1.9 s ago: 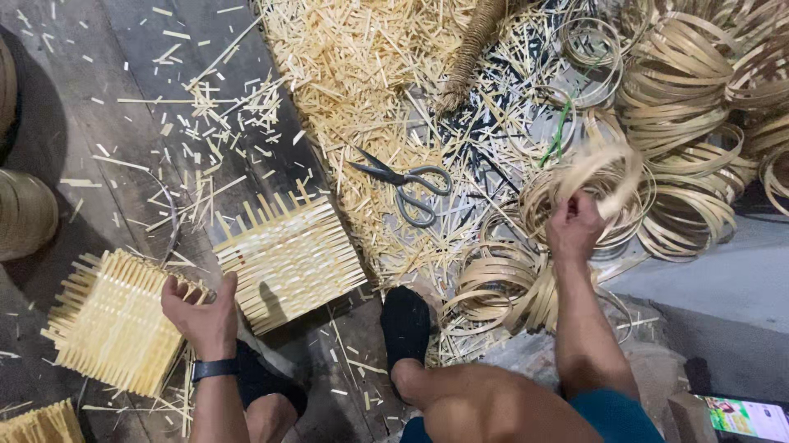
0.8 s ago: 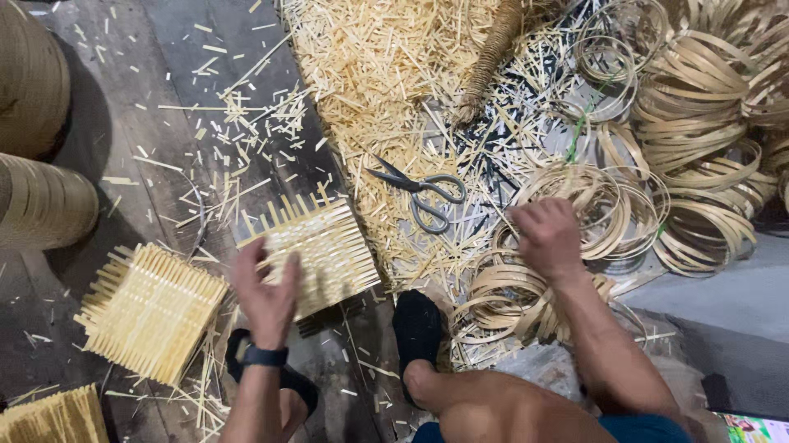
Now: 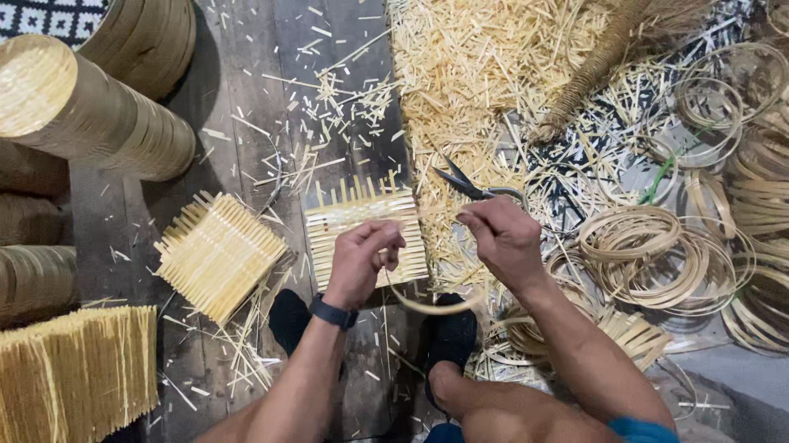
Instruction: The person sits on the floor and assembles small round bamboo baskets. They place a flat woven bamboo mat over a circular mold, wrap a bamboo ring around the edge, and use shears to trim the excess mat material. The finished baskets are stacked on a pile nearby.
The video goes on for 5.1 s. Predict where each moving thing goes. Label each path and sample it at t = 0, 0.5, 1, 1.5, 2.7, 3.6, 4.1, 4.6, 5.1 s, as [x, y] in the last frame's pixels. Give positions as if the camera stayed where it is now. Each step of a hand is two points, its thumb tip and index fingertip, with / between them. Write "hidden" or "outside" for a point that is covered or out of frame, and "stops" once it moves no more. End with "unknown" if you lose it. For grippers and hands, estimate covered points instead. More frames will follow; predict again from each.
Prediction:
thin bamboo ring: [434, 271] [426, 314] [347, 214] [364, 247] [368, 255] [368, 257] [371, 253] [363, 251] [358, 250]
left hand: [392, 221]/[401, 223] [395, 214]/[411, 265] [279, 220]/[295, 203] [323, 254]/[319, 244] [331, 263]/[323, 255] [340, 233]/[332, 219] [353, 219]/[351, 214] [351, 214]/[349, 216] [327, 223]/[315, 221]
right hand: [462, 213]/[463, 211] [405, 257]/[408, 251] [395, 253]/[394, 227] [401, 236]/[403, 233] [404, 243]/[407, 237] [395, 256]/[399, 278] [372, 290]/[375, 302] [357, 207]/[359, 210] [324, 216]/[339, 217]

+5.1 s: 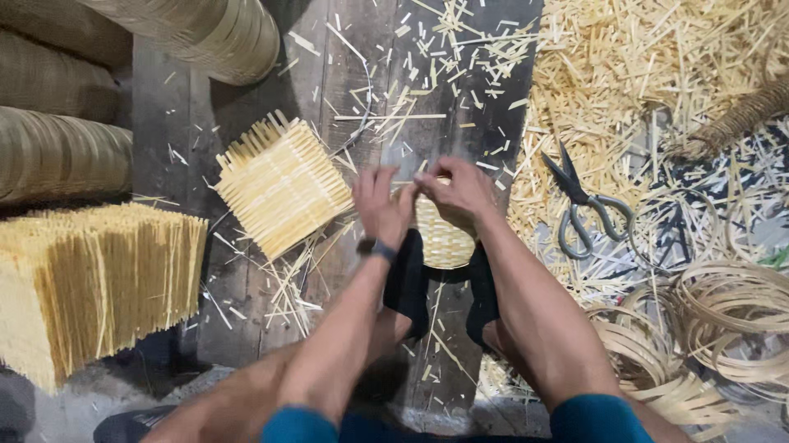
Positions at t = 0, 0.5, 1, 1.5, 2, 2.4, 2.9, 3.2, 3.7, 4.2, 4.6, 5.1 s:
metal shears: [579, 198] [579, 198] [579, 198] [579, 198] [579, 198] [577, 205] [556, 231] [532, 223] [530, 220] [532, 221] [526, 218] [514, 211]
woven bamboo mat: [444, 226] [444, 226] [519, 214] [481, 245] [473, 232] [475, 228] [472, 233] [477, 233] [470, 231] stops
thin bamboo ring: [444, 225] [443, 231] [521, 216] [483, 252] [474, 239] [474, 231] [471, 235] [476, 235] [471, 233] stops
round wooden mold: hidden hidden [507, 208] [480, 250] [471, 238] [475, 231] [472, 233] [477, 233] [471, 231] stops
left hand: [415, 184]/[401, 178] [406, 204]/[403, 204] [481, 244]/[489, 234] [410, 263]/[416, 253] [426, 240]/[418, 222] [469, 264]/[475, 207] [472, 257]/[478, 207] [476, 254]/[490, 206] [484, 262]/[495, 220] [479, 257]/[473, 198] [489, 255]/[477, 204] [470, 263]/[498, 222]
right hand: [420, 178]/[433, 182] [439, 176]/[445, 176] [685, 256]/[685, 252] [458, 267]/[464, 216] [453, 255]/[455, 218] [587, 244]/[607, 225] [557, 250]/[585, 232] [552, 235]/[569, 228] [548, 231]/[562, 223] [541, 239]/[565, 226] [540, 229]/[560, 219] [534, 230]/[557, 218]

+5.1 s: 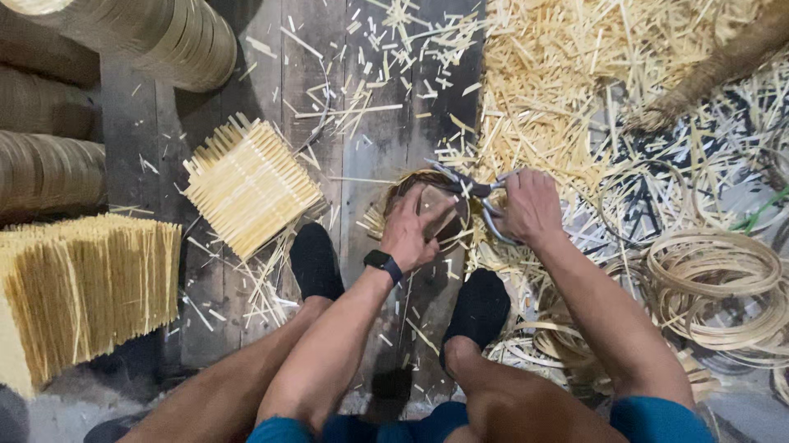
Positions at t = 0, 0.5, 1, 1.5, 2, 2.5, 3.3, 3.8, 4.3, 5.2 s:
metal shears: [481, 191] [484, 192] [490, 192] [496, 194] [485, 189] [489, 192] [539, 182] [527, 194] stops
woven bamboo mat: [425, 210] [425, 209] [423, 204] [425, 201] [429, 203] [430, 209] [433, 216] [435, 223] stops
thin bamboo ring: [425, 212] [425, 210] [423, 207] [424, 206] [429, 206] [430, 211] [433, 216] [435, 223] stops
round wooden mold: [428, 210] [428, 211] [425, 208] [425, 207] [428, 206] [430, 209] [433, 215] [435, 227] stops
left hand: [432, 241]/[454, 199] [426, 237]/[438, 187] [439, 239]/[444, 198] [440, 238]/[417, 179] [448, 233]/[440, 181] [435, 245]/[448, 194] [446, 243]/[454, 197] [419, 191]/[414, 182] [416, 196]/[407, 190] [421, 256]/[418, 259]
right hand: [500, 208]/[522, 194] [502, 204]/[518, 191] [511, 204]/[526, 194] [504, 209]/[530, 198] [497, 205]/[522, 191] [504, 210]/[524, 194] [534, 204]/[557, 201] [473, 208]/[480, 200] [468, 210]/[474, 204] [470, 248]/[473, 250]

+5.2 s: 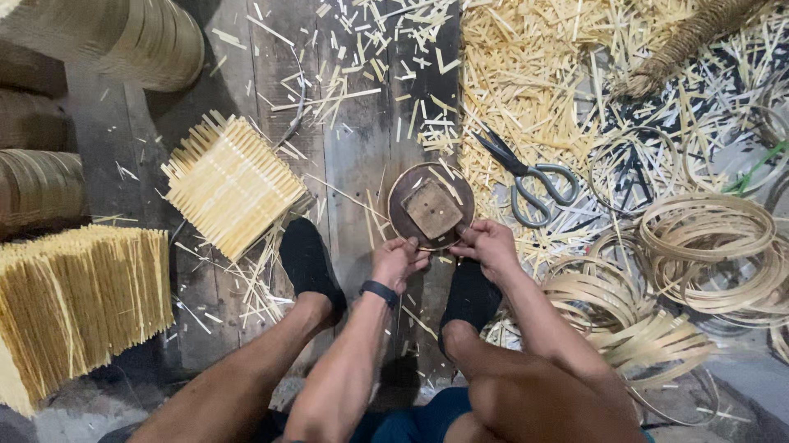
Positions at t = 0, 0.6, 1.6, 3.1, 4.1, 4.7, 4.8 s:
woven bamboo mat: [430, 207] [424, 204] [397, 191] outside outside hidden hidden
thin bamboo ring: [430, 207] [424, 204] [396, 191] outside hidden hidden hidden
round wooden mold: [430, 207] [425, 204] [501, 203] [492, 222] [411, 183] [406, 179] [406, 179]
woven bamboo mat: [234, 186] [234, 186] [234, 186] [234, 186] [234, 186] [245, 185] [251, 183]
left hand: [413, 239]/[411, 242] [406, 238]/[392, 222] [359, 209]/[366, 208] outside [293, 202]/[280, 167] [260, 214]/[250, 198] [255, 211]/[235, 201]
right hand: [462, 227]/[465, 229] [466, 220]/[478, 211] [522, 220]/[516, 184] [517, 235]/[514, 207] [454, 205]/[450, 209] [466, 219]/[457, 223] [467, 220]/[459, 225]

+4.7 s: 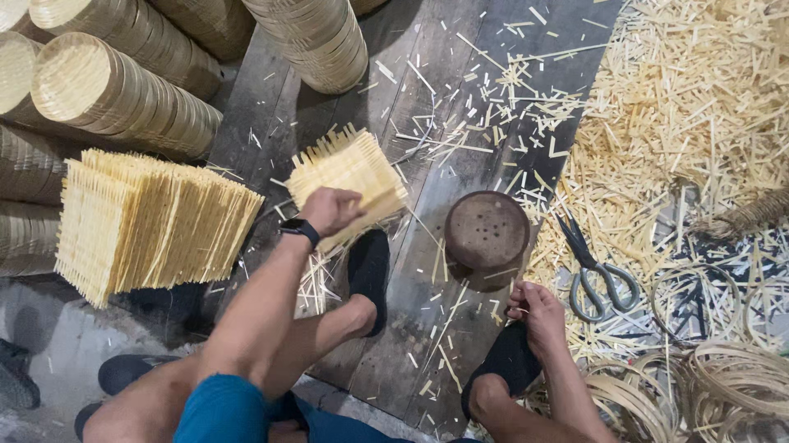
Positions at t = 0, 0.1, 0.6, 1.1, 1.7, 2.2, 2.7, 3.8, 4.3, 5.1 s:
woven bamboo mat: [348, 185] [351, 185] [340, 168] [483, 228] [477, 240] [482, 240] [503, 246] stops
thin bamboo ring: hidden hidden hidden hidden hidden [662, 323] [599, 247] [561, 257] [544, 296] [494, 250]
left hand: [361, 212]/[355, 197] [355, 209]/[340, 194] [301, 170]/[297, 172] [449, 219]/[443, 212] [449, 227]/[444, 220] [455, 218]/[429, 192] [544, 209]/[563, 216] [503, 209]/[516, 227] [526, 224]/[510, 241] [456, 235]/[454, 224]
right hand: [529, 285]/[517, 287] [529, 287]/[517, 289] [533, 293]/[523, 294] [525, 246]/[533, 239] [519, 259]/[522, 261] [662, 303]/[670, 303] [557, 300]/[565, 288] [647, 274]/[608, 273] [616, 265]/[590, 286] [534, 264]/[543, 261]

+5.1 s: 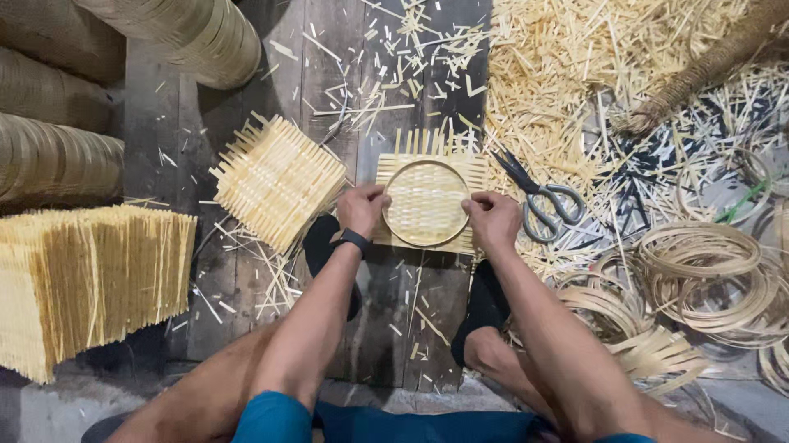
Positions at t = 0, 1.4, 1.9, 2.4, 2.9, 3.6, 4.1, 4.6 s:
woven bamboo mat: [428, 199] [428, 199] [428, 199] [428, 199] [428, 199] [428, 199] [428, 199] [481, 156]
thin bamboo ring: [427, 203] [427, 210] [429, 213] [424, 204] [425, 206] [428, 199] [418, 200] [482, 156]
left hand: [387, 199]/[382, 189] [388, 199]/[383, 196] [428, 173]/[428, 166] [425, 163]/[424, 160] [425, 165]/[420, 168] [414, 157]/[396, 140] [387, 176]/[390, 180] [448, 181]/[455, 162]
right hand: [466, 205]/[475, 200] [464, 215]/[472, 208] [416, 244]/[412, 261] [438, 200]/[443, 195] [443, 162]/[445, 170] [418, 148]/[422, 156] [409, 150]/[420, 161] [620, 207]/[628, 208]

